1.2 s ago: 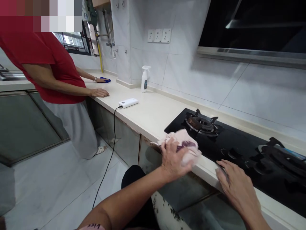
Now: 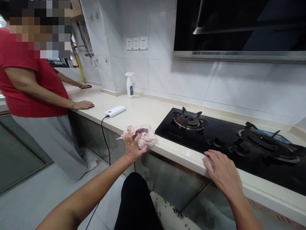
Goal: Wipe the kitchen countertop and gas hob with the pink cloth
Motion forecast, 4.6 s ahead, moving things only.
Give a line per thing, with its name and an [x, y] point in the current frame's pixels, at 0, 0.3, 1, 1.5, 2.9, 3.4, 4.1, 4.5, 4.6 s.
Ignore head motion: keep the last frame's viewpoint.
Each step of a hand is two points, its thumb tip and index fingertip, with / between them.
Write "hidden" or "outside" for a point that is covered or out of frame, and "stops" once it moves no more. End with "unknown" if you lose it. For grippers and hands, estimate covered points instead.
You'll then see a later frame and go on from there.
pink cloth with purple pattern: [142, 136] [188, 158] [176, 154] [147, 143] [177, 157] [218, 178] [169, 140] [197, 144] [206, 148]
left hand: [145, 145]/[141, 135] [188, 174]/[188, 163] [170, 166]/[171, 152] [145, 150]/[145, 139] [174, 178]/[170, 157] [214, 186]/[213, 162] [154, 123]/[154, 124] [155, 125]/[153, 124] [155, 125]/[153, 124]
right hand: [206, 159]/[205, 154] [208, 159]/[205, 154] [184, 161]/[186, 147] [149, 153]/[147, 142] [178, 167]/[173, 158] [231, 184]/[229, 171] [155, 137]/[156, 132] [190, 136]/[188, 134] [200, 141]/[197, 138]

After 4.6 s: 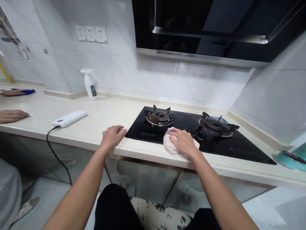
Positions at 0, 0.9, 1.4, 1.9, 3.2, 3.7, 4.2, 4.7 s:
pink cloth with purple pattern: [176, 142] [190, 149] [137, 151] [179, 154] [135, 150] [204, 164] [249, 175] [188, 163]
right hand: [170, 137]/[168, 135] [181, 147]/[183, 142] [128, 156]/[128, 144] [175, 149]/[175, 146] [126, 159]/[119, 151] [201, 176]/[199, 167] [243, 179]/[249, 172] [178, 168]/[180, 156]

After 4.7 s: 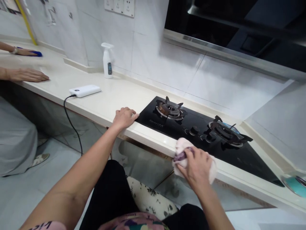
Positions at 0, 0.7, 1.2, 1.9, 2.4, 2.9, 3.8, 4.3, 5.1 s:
pink cloth with purple pattern: [190, 160] [148, 139] [228, 174] [156, 144] [145, 149] [151, 127] [153, 132] [156, 136] [96, 113]
left hand: [139, 114]/[136, 116] [135, 111]/[133, 113] [136, 112]/[134, 114] [137, 110]/[136, 114] [135, 110]/[136, 114] [135, 110]/[136, 116] [151, 122]/[152, 118] [174, 140]/[173, 132] [99, 104]/[97, 105]
right hand: [179, 162]/[184, 151] [138, 147]/[142, 132] [223, 179]/[229, 167] [148, 148]/[152, 133] [146, 155]/[142, 143] [164, 116]/[163, 115] [168, 132]/[165, 129] [176, 140]/[175, 136] [175, 140]/[174, 136]

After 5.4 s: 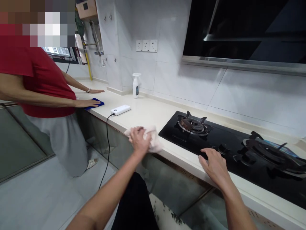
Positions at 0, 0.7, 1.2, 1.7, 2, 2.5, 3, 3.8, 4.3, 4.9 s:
pink cloth with purple pattern: [146, 139] [141, 142] [128, 135] [179, 160] [190, 169] [161, 152] [175, 156] [190, 166] [204, 145] [185, 147]
left hand: [148, 135]/[147, 131] [146, 153]/[145, 141] [134, 143]/[135, 132] [190, 177]/[190, 158] [205, 187]/[203, 161] [157, 145]/[159, 138] [180, 159]/[180, 148] [167, 131]/[167, 128] [160, 130]/[157, 129] [159, 127]/[159, 127]
right hand: [201, 155]/[200, 152] [203, 158]/[200, 152] [200, 156]/[200, 152] [202, 155]/[198, 152] [206, 154]/[199, 152] [201, 156]/[199, 153] [211, 152]/[205, 151] [182, 171]/[186, 155] [209, 140]/[205, 130] [182, 146]/[179, 139]

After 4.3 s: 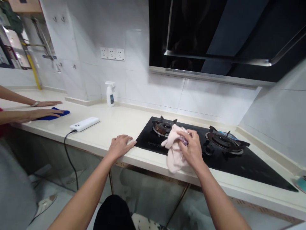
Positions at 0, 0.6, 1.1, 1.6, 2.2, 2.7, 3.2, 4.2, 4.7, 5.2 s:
pink cloth with purple pattern: [177, 148] [162, 154] [144, 148] [181, 157] [232, 169] hidden hidden [141, 154] [192, 175] [245, 181]
left hand: [135, 142]/[133, 140] [134, 138]/[134, 138] [131, 135]/[131, 137] [131, 137]/[131, 138] [134, 139]/[131, 140] [134, 139]/[131, 140] [134, 140]/[131, 141] [130, 136]/[130, 138] [132, 137]/[130, 139] [134, 138]/[130, 138]
right hand: [180, 142]/[176, 134] [159, 153]/[156, 147] [135, 148]/[135, 142] [177, 153]/[176, 149] [230, 161]/[229, 156] unknown

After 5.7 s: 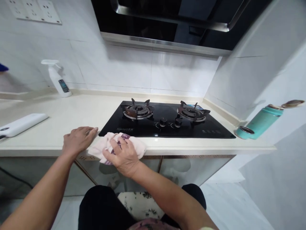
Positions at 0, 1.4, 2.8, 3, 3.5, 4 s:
pink cloth with purple pattern: [118, 147] [154, 167] [149, 150] [120, 154] [100, 159] [101, 156]
left hand: [97, 130]/[93, 131] [99, 130]/[95, 132] [99, 130]/[100, 133] [96, 129]/[101, 131] [88, 154]/[90, 145] [113, 151]/[105, 143]
right hand: [111, 155]/[105, 151] [152, 170]/[149, 168] [142, 153]/[145, 145] [112, 156]/[115, 148] [97, 146]/[94, 137] [149, 136]/[148, 133]

